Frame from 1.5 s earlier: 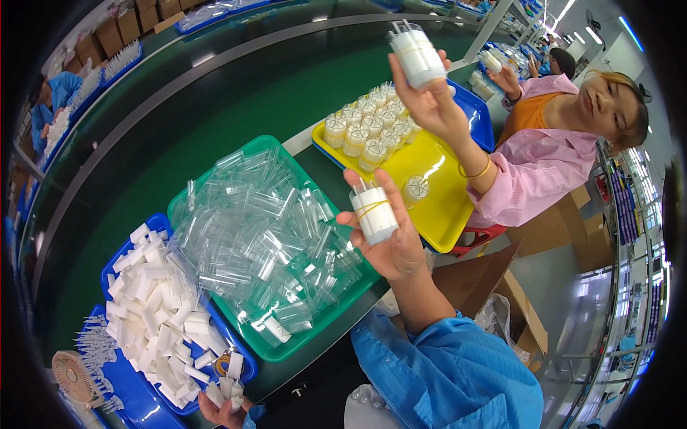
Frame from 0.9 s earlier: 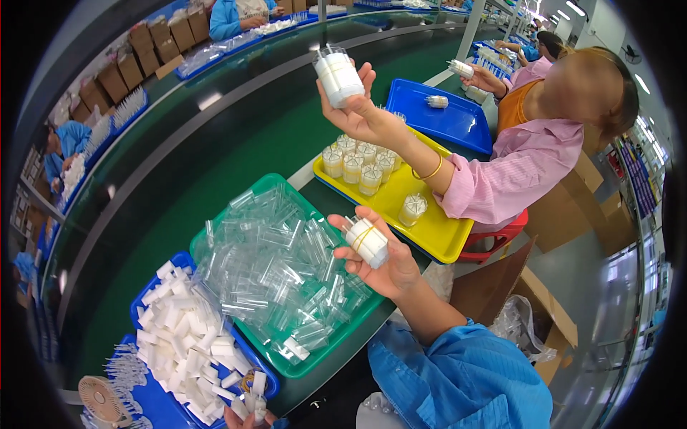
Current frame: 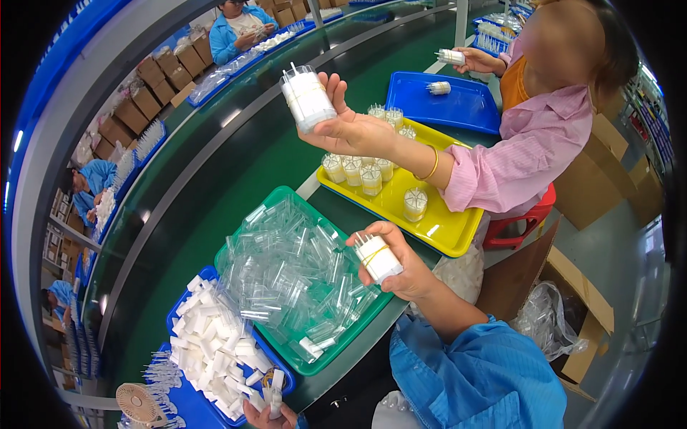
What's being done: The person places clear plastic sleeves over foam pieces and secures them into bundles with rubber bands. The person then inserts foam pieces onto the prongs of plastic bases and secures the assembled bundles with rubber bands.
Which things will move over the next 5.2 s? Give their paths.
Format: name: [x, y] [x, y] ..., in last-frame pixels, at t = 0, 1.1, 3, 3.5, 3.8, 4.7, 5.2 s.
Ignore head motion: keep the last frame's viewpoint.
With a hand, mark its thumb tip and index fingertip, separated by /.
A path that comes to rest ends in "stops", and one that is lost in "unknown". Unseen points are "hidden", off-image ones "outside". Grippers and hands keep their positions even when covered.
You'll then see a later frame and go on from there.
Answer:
rubber-banded foam bundle on pronged base: [378, 258] [372, 251] [370, 257] [373, 261] [370, 258] [308, 329] [296, 361]
handful of white foam pieces: [269, 395] [270, 397] [271, 398] [271, 398] [241, 399] hidden hidden
left hand: [276, 402]/[264, 401] [279, 405]/[266, 408] [280, 406]/[268, 408] [279, 406]/[268, 409] [252, 406]/[242, 408] [262, 387]/[269, 359] [288, 365]/[300, 343]
right hand: [385, 287]/[366, 229] [362, 291]/[370, 222] [362, 295]/[366, 225] [363, 300]/[367, 230] [362, 297]/[362, 228] [321, 373]/[291, 306] [310, 383]/[263, 351]

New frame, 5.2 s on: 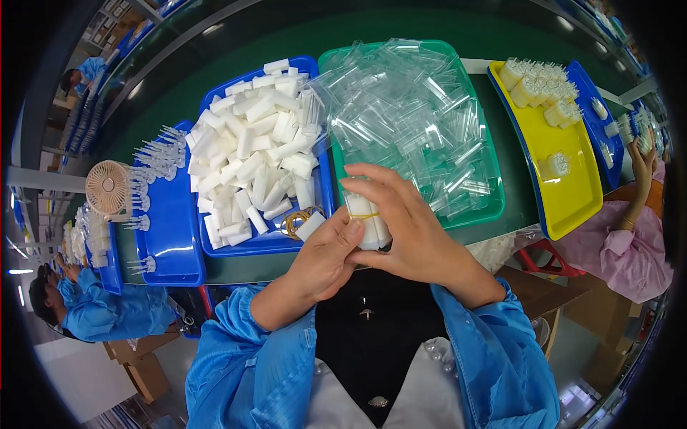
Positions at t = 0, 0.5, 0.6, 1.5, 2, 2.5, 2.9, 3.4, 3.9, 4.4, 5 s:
rubber-banded foam bundle on pronged base: [367, 220] [355, 228] [357, 229] [368, 225] [391, 220] [391, 223] [398, 221] [550, 233] [575, 202] [563, 200] [563, 200]
rubber-banded foam bundle on pronged base: hidden hidden hidden hidden hidden hidden hidden hidden [520, 184] [520, 184] [425, 243]
left hand: [356, 219]/[378, 201] [357, 234]/[381, 218] [366, 237]/[385, 222] [376, 234]/[349, 180] [376, 249]/[365, 211] [378, 254]/[366, 214] [382, 252]/[371, 213] [327, 265]/[337, 264] [315, 266]/[331, 267] [331, 264]/[346, 265] [411, 238]/[437, 223]
right hand: [357, 255]/[350, 184] [358, 253]/[351, 188] [358, 255]/[349, 190] [377, 259]/[376, 191] [408, 241]/[413, 197] [408, 231]/[406, 192] [411, 232]/[411, 195] [549, 253]/[579, 234] [569, 211]/[590, 196] [520, 195]/[546, 175] [447, 231]/[436, 197]

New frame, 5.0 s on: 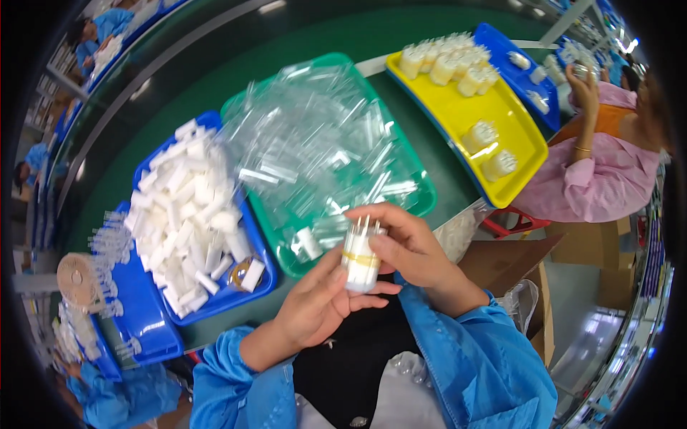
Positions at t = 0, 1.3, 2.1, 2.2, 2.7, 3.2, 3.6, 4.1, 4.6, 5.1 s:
rubber-banded foam bundle on pronged base: [362, 257] [344, 244] [344, 244] [346, 242] [341, 244] [344, 243] [351, 241] stops
left hand: [338, 261]/[366, 235] [319, 259]/[348, 230] [323, 256]/[340, 229] [320, 253]/[341, 227] [330, 263]/[330, 229] [324, 255]/[334, 227] [327, 258]/[335, 228] [335, 267]/[338, 230] [346, 277]/[332, 226] [347, 278]/[329, 232]
right hand: [373, 243]/[355, 213] [343, 281]/[343, 206] [349, 271]/[341, 216] [349, 271]/[345, 213] [349, 269]/[341, 215] [348, 275]/[340, 214] [350, 278]/[350, 206] [353, 282]/[358, 203] [358, 262]/[359, 186] [354, 259]/[349, 190]

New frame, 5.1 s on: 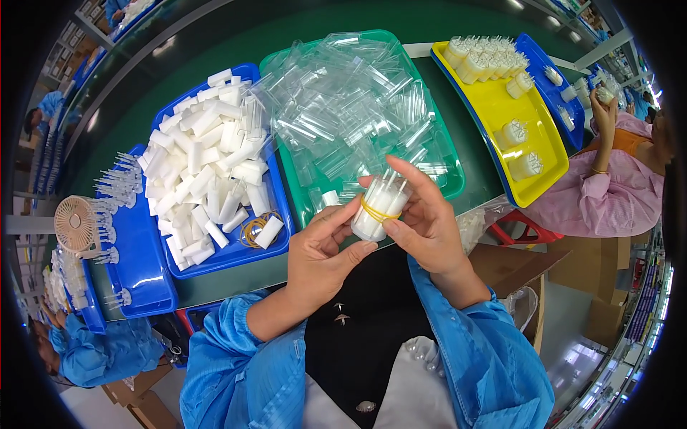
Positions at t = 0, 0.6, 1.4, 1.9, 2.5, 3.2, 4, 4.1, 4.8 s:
rubber-banded foam bundle on pronged base: [380, 208] [381, 210] [376, 216] [377, 218] [496, 168] [544, 147] stops
rubber-banded foam bundle on pronged base: [511, 135] [511, 135] [511, 135] [511, 135] [511, 135] [511, 135] [416, 213] [402, 215] [371, 201]
left hand: [370, 248]/[360, 197] [361, 242]/[305, 198] [367, 243]/[286, 202] [365, 243]/[278, 213] [345, 259]/[302, 251] [340, 258]/[352, 245] [387, 235]/[394, 197] [378, 220]/[398, 200] [337, 201]/[385, 195]
right hand: [384, 227]/[389, 158] [400, 231]/[398, 167] [395, 238]/[406, 196] [395, 243]/[410, 207] [495, 194]/[526, 169] [526, 134]/[541, 124] [446, 221]/[435, 175] [423, 217]/[414, 172] [368, 238]/[386, 164]

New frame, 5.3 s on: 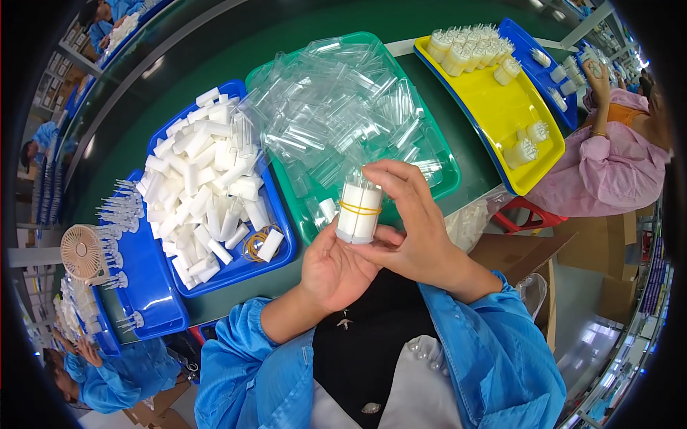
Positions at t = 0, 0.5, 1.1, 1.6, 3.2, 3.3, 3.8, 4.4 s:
rubber-banded foam bundle on pronged base: [359, 210] [367, 212] [356, 209] [366, 217] [360, 216] [361, 217] [362, 219] [386, 258]
left hand: [332, 214]/[379, 201] [345, 218]/[366, 203] [333, 218]/[369, 200] [335, 217]/[382, 205] [328, 213]/[383, 203] [328, 214]/[382, 203] [342, 228]/[384, 207] [368, 292]/[396, 252]
right hand: [358, 240]/[367, 175] [368, 238]/[369, 177] [359, 246]/[365, 175] [365, 244]/[373, 184] [366, 247]/[371, 182] [369, 244]/[372, 185] [376, 243]/[375, 192] [399, 277]/[401, 201]

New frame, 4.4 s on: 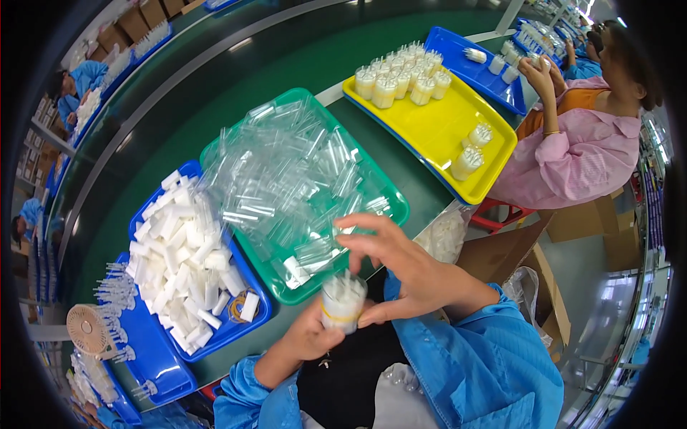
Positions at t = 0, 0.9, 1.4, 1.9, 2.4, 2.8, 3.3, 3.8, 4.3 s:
rubber-banded foam bundle on pronged base: [342, 302] [447, 138] [447, 138] [447, 138] [447, 138] [447, 138] hidden hidden hidden
rubber-banded foam bundle on pronged base: [383, 92] [383, 92] [387, 94] [351, 274] [330, 282] [330, 283] [354, 222] [437, 104] hidden
left hand: [337, 333]/[362, 291] [357, 324]/[370, 286] [355, 326]/[367, 286] [303, 288]/[362, 271] [308, 289]/[332, 247] [319, 293]/[320, 234] [338, 312]/[326, 251] [230, 296]/[184, 281] [222, 299]/[177, 289]
right hand: [359, 317]/[341, 252] [436, 127]/[430, 101] [396, 107]/[394, 84] [376, 262]/[348, 234] [351, 270]/[320, 255] [350, 271]/[326, 255] [390, 219]/[380, 176] [445, 96]/[443, 77] [401, 152]/[393, 124]

